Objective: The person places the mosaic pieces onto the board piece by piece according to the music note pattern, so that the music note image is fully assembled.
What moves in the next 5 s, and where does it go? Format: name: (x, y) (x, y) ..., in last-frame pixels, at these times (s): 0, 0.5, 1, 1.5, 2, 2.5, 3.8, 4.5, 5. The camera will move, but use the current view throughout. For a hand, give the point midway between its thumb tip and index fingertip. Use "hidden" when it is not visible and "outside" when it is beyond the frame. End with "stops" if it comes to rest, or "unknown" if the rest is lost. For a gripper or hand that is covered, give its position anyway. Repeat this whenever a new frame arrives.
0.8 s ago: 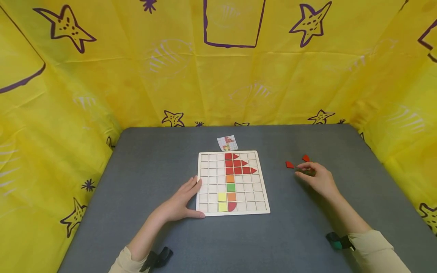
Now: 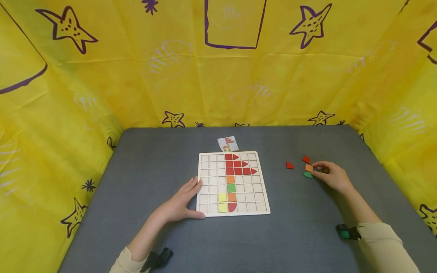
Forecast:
orange square tile: (309, 168) (295, 167) (262, 174) (232, 188) (215, 198) stops
green quarter-circle tile: (308, 175) (308, 175) (308, 175) (308, 175) (308, 175) (308, 175) (306, 175) (302, 176) (277, 176)
right hand: (311, 170) (297, 170) (263, 178) (232, 191) (215, 200) (215, 200) (305, 177) (303, 178) (277, 179)

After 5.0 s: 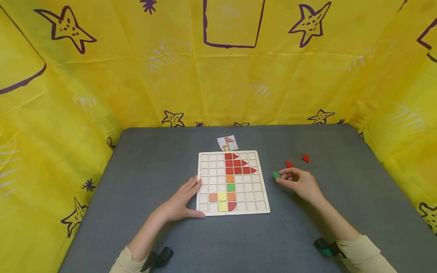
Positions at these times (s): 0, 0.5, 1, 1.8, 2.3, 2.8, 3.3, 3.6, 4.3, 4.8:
green quarter-circle tile: (277, 175) (240, 185) (219, 203) (213, 206) stops
red quarter-circle tile: (289, 165) (289, 165) (289, 165) (289, 165) (289, 165) (289, 165) (289, 165) (289, 164) (289, 164) (271, 166)
right hand: (277, 178) (241, 189) (218, 206) (212, 208) (225, 201) (262, 179) (287, 169) (291, 167) (289, 166) (269, 168)

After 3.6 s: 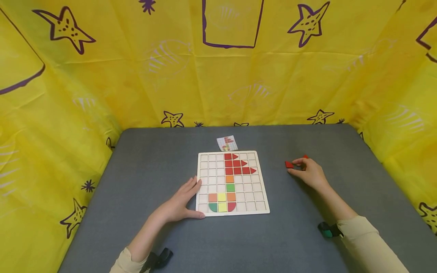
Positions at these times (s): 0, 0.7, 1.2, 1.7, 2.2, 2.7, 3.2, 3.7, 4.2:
red quarter-circle tile: (289, 165) (288, 164) (270, 166) (240, 176) (223, 187) stops
right hand: (290, 167) (288, 166) (269, 168) (239, 180) (220, 191) (220, 191) (250, 174) (291, 164) (307, 161)

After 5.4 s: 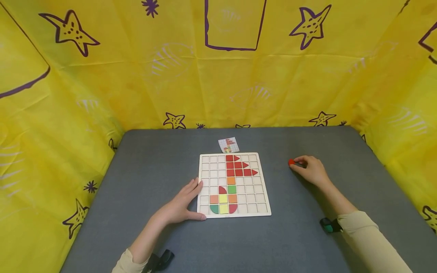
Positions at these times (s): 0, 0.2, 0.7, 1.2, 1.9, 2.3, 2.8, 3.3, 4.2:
red quarter-circle tile: (292, 162) (291, 162) (287, 163) (287, 164) (279, 165) (255, 168) (224, 184) (216, 189) hidden
right hand: (293, 165) (292, 165) (288, 164) (287, 165) (279, 166) (255, 171) (223, 186) (214, 191) unknown

